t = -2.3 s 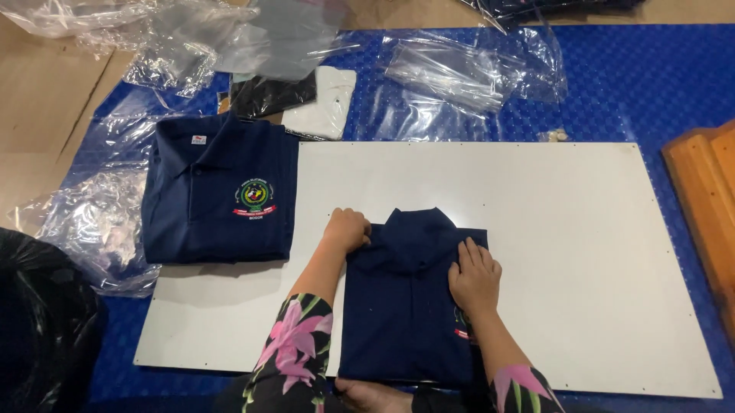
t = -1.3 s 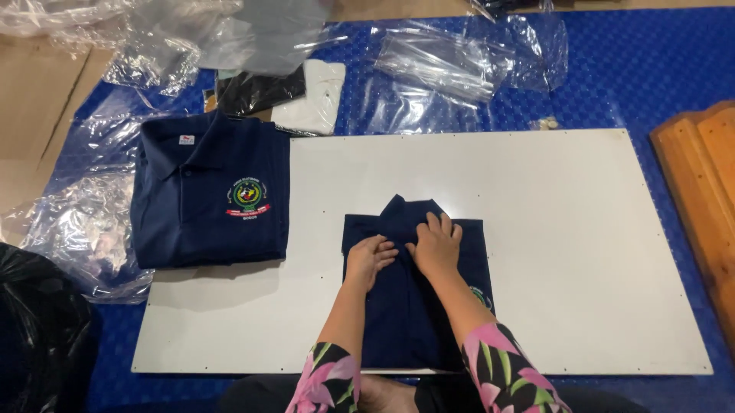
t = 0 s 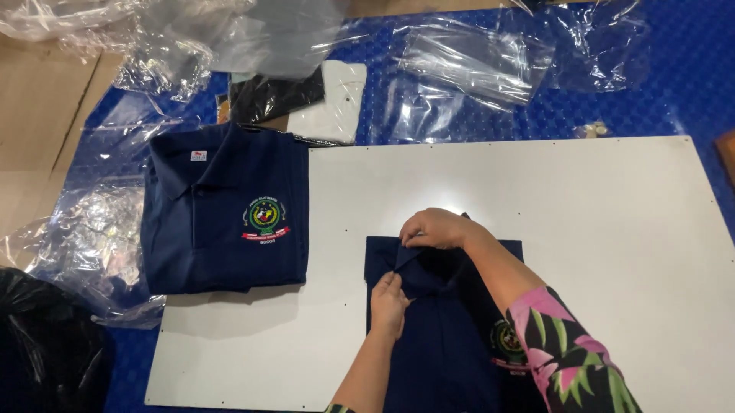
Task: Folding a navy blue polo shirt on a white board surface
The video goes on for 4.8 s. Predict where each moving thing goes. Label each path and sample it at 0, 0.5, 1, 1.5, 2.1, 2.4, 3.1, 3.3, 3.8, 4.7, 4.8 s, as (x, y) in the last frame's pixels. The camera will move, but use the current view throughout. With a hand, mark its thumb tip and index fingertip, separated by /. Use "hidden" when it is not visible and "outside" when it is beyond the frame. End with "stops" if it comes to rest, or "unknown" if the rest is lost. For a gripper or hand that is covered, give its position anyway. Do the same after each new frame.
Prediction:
left hand: (396, 277)/(400, 269) (395, 275)/(407, 271) (401, 253)/(392, 247) (395, 264)/(397, 255) (442, 249)/(430, 249) (442, 248)/(433, 249) (464, 249)/(464, 227) (462, 235)/(454, 232) (454, 225)/(450, 226) (412, 281)/(401, 257) (414, 282)/(400, 254)
right hand: (410, 246)/(408, 246) (408, 245)/(404, 246) (411, 217)/(408, 209) (465, 233)/(463, 219) (472, 235)/(469, 230) (469, 247)/(471, 235) (488, 243)/(494, 229) (488, 260)/(499, 249) (500, 268)/(491, 264) (461, 273)/(466, 258) (462, 276)/(465, 257)

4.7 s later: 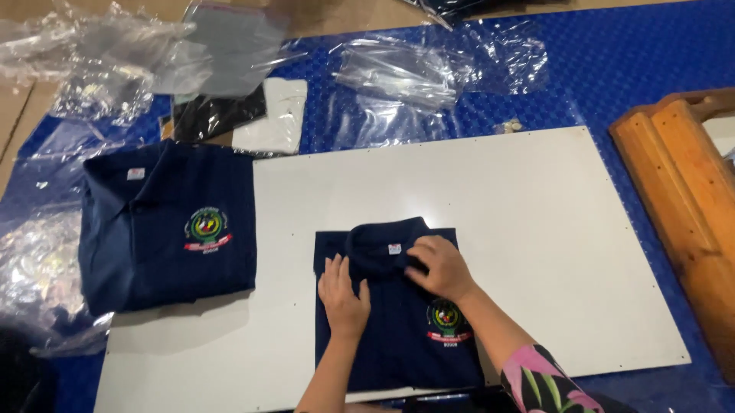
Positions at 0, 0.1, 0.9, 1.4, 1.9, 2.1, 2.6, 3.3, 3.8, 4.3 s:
left hand: (361, 280)/(347, 258) (365, 282)/(348, 255) (386, 289)/(372, 259) (343, 237)/(336, 232) (325, 241)/(318, 230) (378, 300)/(368, 274) (390, 342)/(373, 309) (383, 331)/(388, 322) (397, 304)/(395, 300) (390, 305)/(392, 306)
right hand: (406, 268)/(409, 252) (408, 271)/(408, 252) (363, 223)/(371, 232) (446, 235)/(445, 231) (442, 246)/(456, 225) (409, 295)/(425, 264) (398, 338)/(411, 303) (392, 318)/(411, 302) (409, 313)/(408, 303) (408, 311)/(406, 304)

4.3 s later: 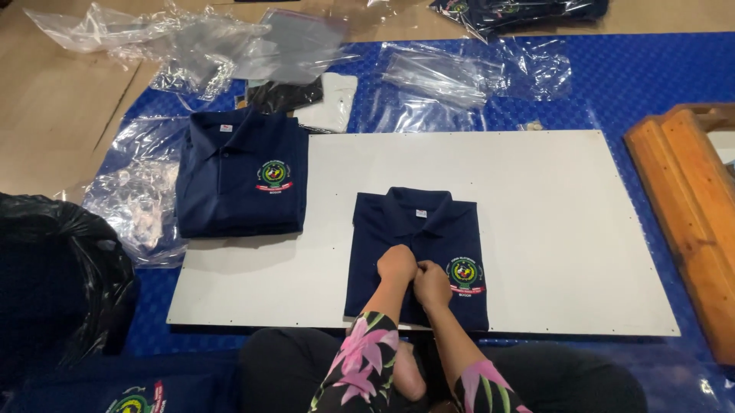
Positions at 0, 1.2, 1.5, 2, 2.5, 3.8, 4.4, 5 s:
right hand: (418, 270)/(417, 267) (417, 266)/(421, 264) (412, 265)/(415, 264) (415, 265)/(414, 266) (411, 265)/(414, 268) (414, 269)/(416, 270) (419, 263)/(415, 265) (426, 268)/(431, 258)

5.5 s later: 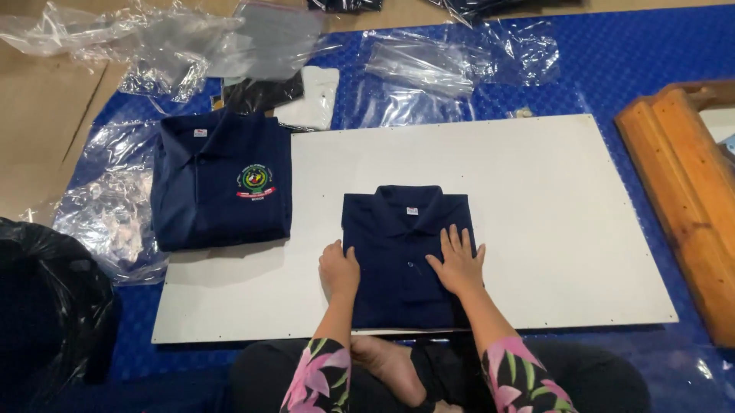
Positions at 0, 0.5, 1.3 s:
left hand: (352, 250)/(340, 243) (347, 219)/(338, 224) (341, 222)/(333, 230)
right hand: (430, 254)/(444, 233) (462, 219)/(472, 219) (460, 219)/(476, 217)

